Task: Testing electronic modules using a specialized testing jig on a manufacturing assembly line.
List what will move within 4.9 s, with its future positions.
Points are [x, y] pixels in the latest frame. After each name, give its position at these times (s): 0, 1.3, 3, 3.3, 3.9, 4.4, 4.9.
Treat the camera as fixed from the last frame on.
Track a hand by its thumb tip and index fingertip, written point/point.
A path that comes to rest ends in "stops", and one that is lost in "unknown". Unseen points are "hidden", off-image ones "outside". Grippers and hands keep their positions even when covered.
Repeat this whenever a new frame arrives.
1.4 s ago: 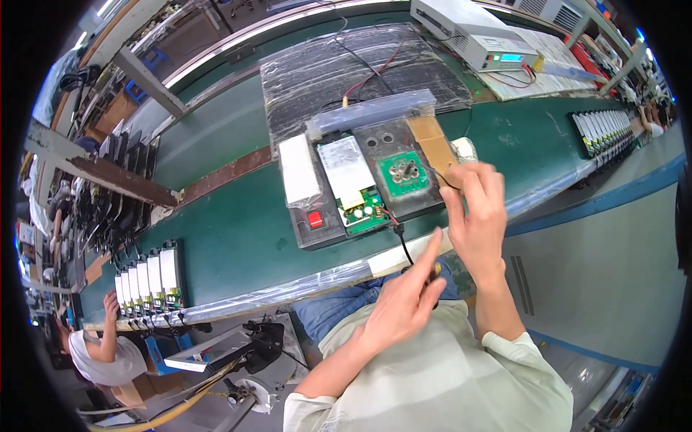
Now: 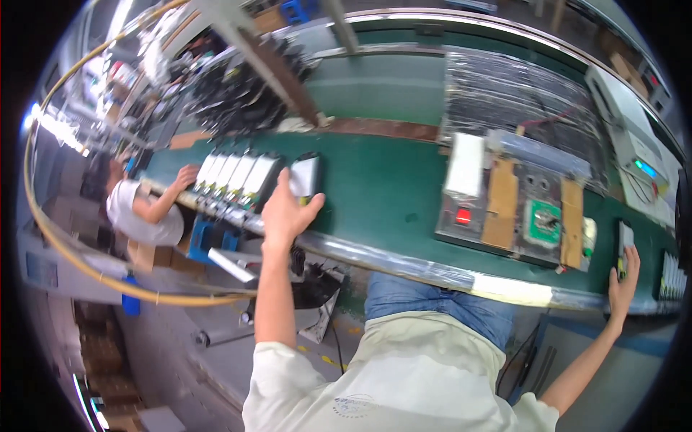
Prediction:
power supply module with silver cover and black cord: [305, 178] [505, 202] stops
short black adapter cable: hidden hidden hidden [562, 251] [563, 242] [567, 236] hidden
left hand: [319, 198]/[282, 170] [471, 259]/[491, 214] [452, 316]/[453, 304] [420, 318]/[434, 297] [522, 302]/[520, 299] [534, 285]/[523, 289] [543, 296]/[540, 281]
right hand: [618, 271]/[626, 247] [505, 155]/[498, 129] [558, 272]/[565, 265] [552, 271]/[555, 273] [544, 266]/[537, 272] [551, 262]/[544, 266] [603, 245]/[605, 234]

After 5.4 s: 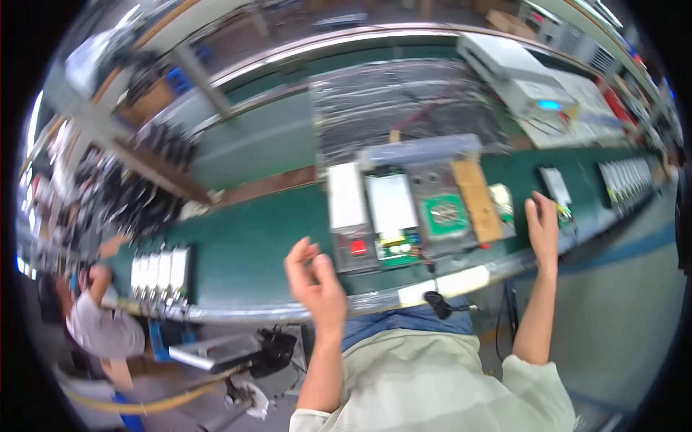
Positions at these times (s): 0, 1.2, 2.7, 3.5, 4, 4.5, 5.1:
power supply module with silver cover and black cord: [557, 194] [557, 194] [557, 194] [557, 194] [594, 188] stops
short black adapter cable: hidden hidden [473, 267] [477, 232] stops
left hand: [319, 256]/[306, 239] [307, 255]/[298, 238] [320, 256]/[316, 239] [315, 255]/[313, 241] [315, 255]/[327, 272] [322, 257]/[327, 264] [340, 268]/[331, 249]
right hand: [530, 203]/[535, 195] [524, 109]/[525, 94] [452, 215]/[455, 218] [516, 209]/[524, 193] [578, 200]/[588, 195] [519, 219]/[528, 204] [522, 219]/[530, 204]

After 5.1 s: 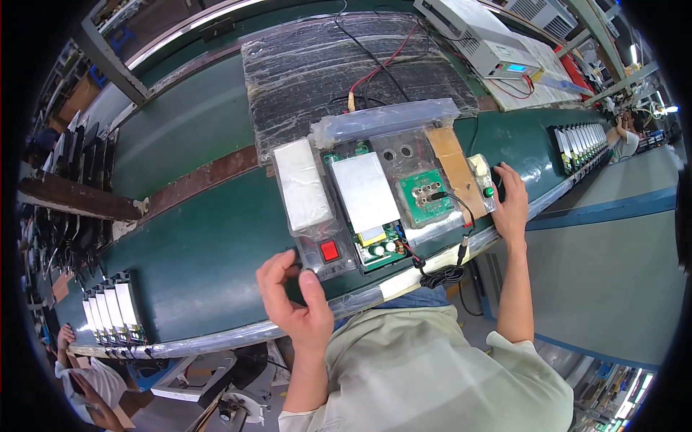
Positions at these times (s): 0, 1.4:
left hand: [306, 273]/[291, 252] [317, 270]/[284, 234]

